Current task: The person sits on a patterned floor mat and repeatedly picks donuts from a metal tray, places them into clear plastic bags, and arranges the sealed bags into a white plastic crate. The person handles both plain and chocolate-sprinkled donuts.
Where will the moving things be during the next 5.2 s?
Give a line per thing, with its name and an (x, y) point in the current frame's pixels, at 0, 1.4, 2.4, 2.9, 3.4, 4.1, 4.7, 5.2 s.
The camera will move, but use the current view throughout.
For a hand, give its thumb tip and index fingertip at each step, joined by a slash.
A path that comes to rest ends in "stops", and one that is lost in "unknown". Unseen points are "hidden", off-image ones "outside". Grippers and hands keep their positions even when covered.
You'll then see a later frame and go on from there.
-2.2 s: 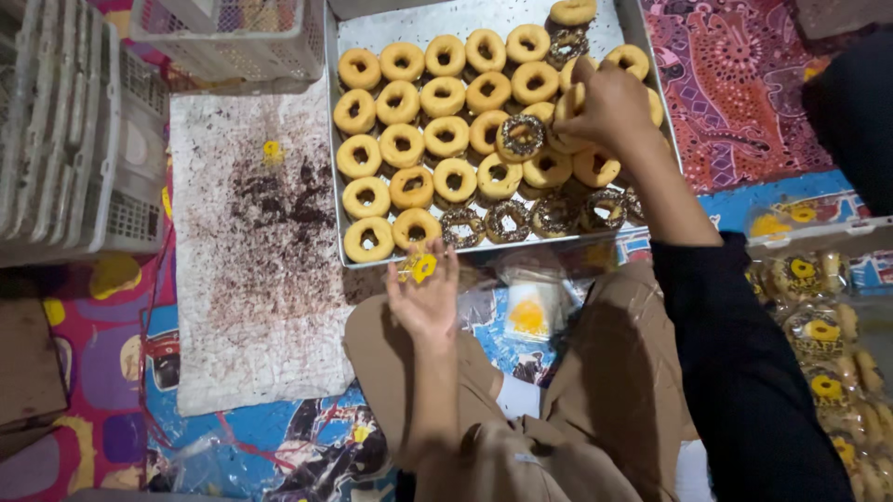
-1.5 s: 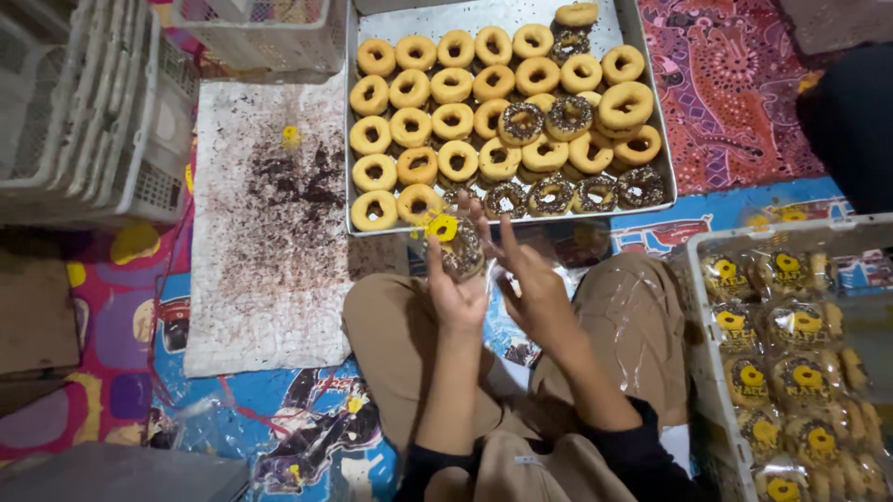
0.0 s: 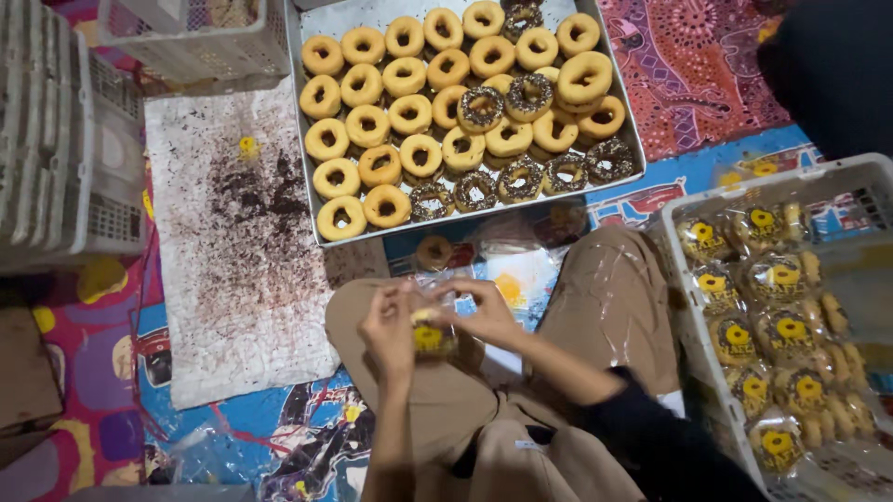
chocolate-sprinkled donut: (430, 336) (437, 245) stops
clear bag with yellow logo: (430, 329) (437, 245) stops
chocolate-sprinkled donut: (585, 77) (585, 77) (585, 77) (585, 77) (585, 77) (556, 196) (461, 239) (537, 344)
clear bag with yellow logo: hidden (516, 280) (498, 299) (544, 274) (490, 262) (435, 229) (445, 231) (535, 333)
left hand: (402, 295)/(405, 297) (518, 261)/(532, 275) (494, 276)/(497, 279) (556, 286)/(517, 251) (456, 240)/(458, 227) (396, 218)/(424, 201) (465, 243)/(462, 198) (516, 304)/(510, 298)
right hand: (449, 316)/(448, 293) (535, 299)/(521, 287) (517, 329)/(512, 316) (542, 290)/(529, 267) (509, 307)/(506, 271) (548, 220)/(588, 163) (504, 267)/(517, 227) (548, 297)/(538, 259)

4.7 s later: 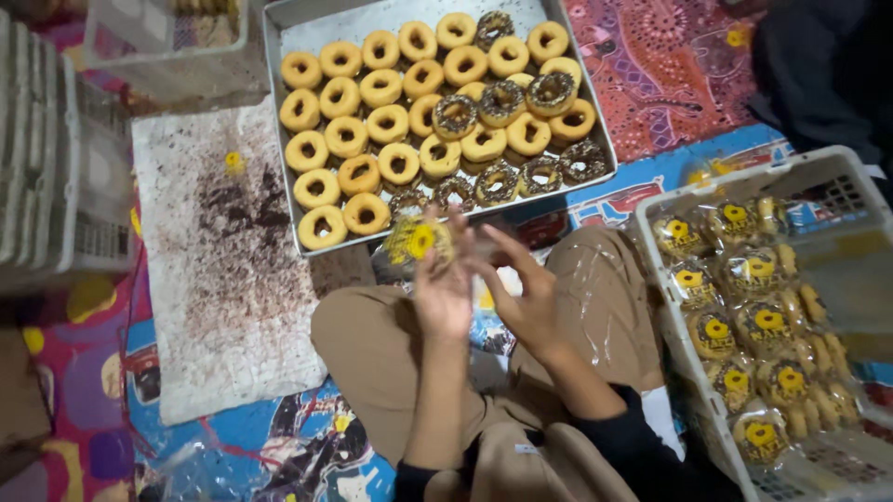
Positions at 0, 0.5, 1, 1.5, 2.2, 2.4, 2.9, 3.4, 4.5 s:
chocolate-sprinkled donut: (421, 257) (421, 257) (421, 257) (421, 257) (437, 263) (441, 265) (441, 266) (606, 386) (853, 331)
clear bag with yellow logo: (421, 257) (421, 257) (421, 257) (421, 257) (437, 263) (441, 265) (441, 266) (606, 386) (853, 331)
chocolate-sprinkled donut: (438, 248) (511, 346) (485, 315) (386, 319) (684, 338) (877, 456) (869, 422) hidden hidden
clear bag with yellow logo: (423, 241) (510, 336) (484, 320) (386, 314) (683, 339) (878, 456) (870, 422) hidden hidden
left hand: (441, 251)/(438, 209) (492, 308)/(485, 302) (458, 334)/(461, 320) (364, 304)/(360, 307) (445, 288)/(447, 262) (444, 288)/(434, 278) (451, 286)/(444, 265) (582, 347)/(588, 337) (424, 304)/(447, 305)
right hand: (479, 274)/(489, 234) (520, 300)/(507, 263) (491, 324)/(487, 307) (408, 306)/(409, 305) (669, 357)/(701, 335) (861, 440)/outside (857, 409)/(882, 403) (600, 413)/(618, 342) (824, 331)/(847, 314)

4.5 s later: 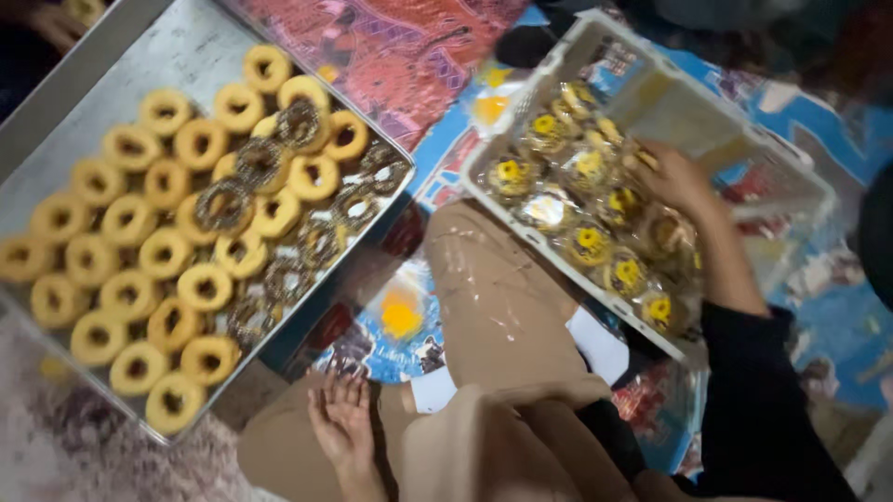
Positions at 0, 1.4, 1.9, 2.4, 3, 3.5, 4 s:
chocolate-sprinkled donut: (223, 206) (223, 206) (212, 305) (271, 400) (337, 412) (314, 452) (316, 465)
clear bag with yellow logo: hidden (270, 390) (220, 403) (232, 424) (314, 428) (301, 467) (304, 478)
left hand: (309, 391)/(333, 371) (251, 412)/(236, 399) (167, 462)/(172, 431) (189, 465)/(163, 420) (250, 453)/(243, 418) outside outside
right hand: (626, 169)/(634, 141) (316, 451)/(261, 424) (204, 361)/(94, 301) (265, 448)/(197, 380) (304, 461)/(231, 448) (309, 498)/outside outside

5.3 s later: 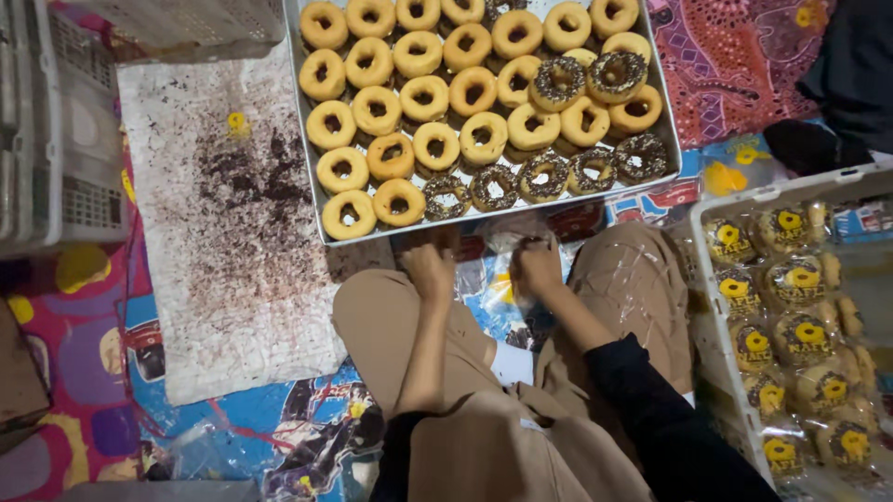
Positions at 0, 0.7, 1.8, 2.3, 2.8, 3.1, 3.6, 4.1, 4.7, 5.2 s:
chocolate-sprinkled donut: (617, 74) (617, 74) (474, 248) (478, 265) (534, 309) (548, 401) (439, 321) (415, 287) (427, 243) (427, 243)
clear bag with yellow logo: (516, 279) (585, 250) (471, 256) (489, 279) (552, 351) (557, 413) (440, 317) (412, 290) (427, 243) (427, 243)
clear bag with yellow logo: hidden hidden hidden hidden hidden hidden hidden (494, 285) (540, 272) (384, 223)
left hand: (450, 248)/(440, 256) (577, 311)/(591, 292) (436, 238)/(435, 201) (462, 256)/(452, 226) (526, 338)/(523, 332) (528, 354)/(532, 336) (412, 259)/(412, 258) (403, 300)/(383, 292) (541, 265)/(541, 262) (345, 222)/(362, 211)
right hand: (513, 273)/(516, 265) (569, 290)/(575, 251) (489, 293)/(526, 213) (499, 289)/(542, 237) (558, 327)/(541, 309) (545, 350)/(531, 351) (466, 292)/(460, 262) (483, 282)/(485, 283) (540, 283)/(531, 263) (517, 103)/(572, 37)

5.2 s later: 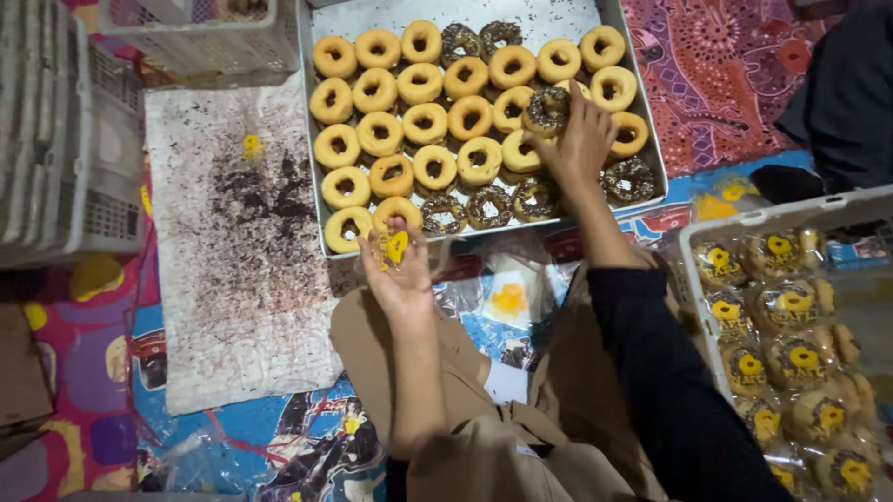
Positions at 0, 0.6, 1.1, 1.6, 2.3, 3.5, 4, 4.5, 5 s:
chocolate-sprinkled donut: (550, 110) (471, 284) (521, 406) (545, 402) (399, 311) (421, 272) stops
clear bag with yellow logo: (396, 247) (460, 276) (511, 383) (535, 395) (402, 317) (421, 272) stops
chocolate-sprinkled donut with golden base: (398, 216) (398, 216) (398, 216) (398, 216) (398, 216) (398, 216) (386, 223) (422, 303) (463, 314)
clear bag with yellow logo: hidden hidden hidden hidden hidden (519, 280) (317, 297) (374, 278) (448, 300)
left hand: (360, 244)/(376, 235) (422, 259)/(434, 228) (445, 297)/(471, 283) (498, 372)/(492, 363) (384, 328)/(382, 334) (534, 294)/(539, 284) (291, 305)/(306, 294) (346, 279)/(366, 248) (419, 294)/(397, 272)
right hand: (524, 140)/(575, 82) (488, 292)/(535, 214) (501, 356)/(472, 296) (506, 370)/(507, 353) (435, 309)/(436, 325) (537, 307)/(526, 285) (391, 230)/(385, 212) (437, 322)/(474, 260) (457, 329)/(437, 286)

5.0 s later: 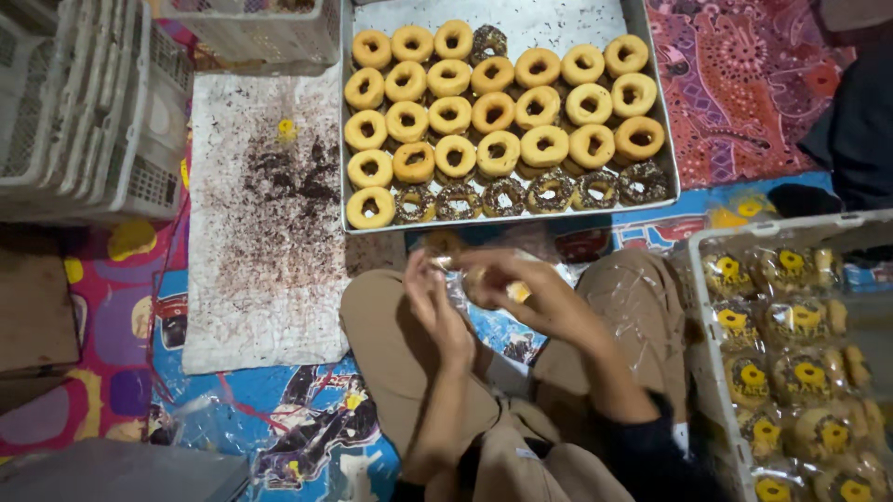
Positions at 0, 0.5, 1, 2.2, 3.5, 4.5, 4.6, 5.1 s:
chocolate-sprinkled donut with golden base: (484, 286) (519, 294) (463, 298) (466, 325) (424, 327) (630, 369) (639, 376) (868, 280)
clear bag with yellow logo: (467, 279) (511, 300) (465, 306) (472, 331) (425, 335) (599, 371) (609, 378) (867, 282)
left hand: (440, 272)/(421, 250) (503, 312)/(493, 297) (465, 334)/(460, 326) (480, 350)/(471, 332) (400, 340)/(397, 343) (557, 336)/(565, 336) (589, 332)/(606, 357) (461, 294)/(456, 272)
right hand: (475, 306)/(459, 262) (516, 331)/(518, 315) (503, 323)/(497, 309) (505, 366)/(483, 342) (443, 328)/(451, 337) (621, 380)/(624, 354) (623, 384)/(624, 360) (859, 265)/(876, 259)

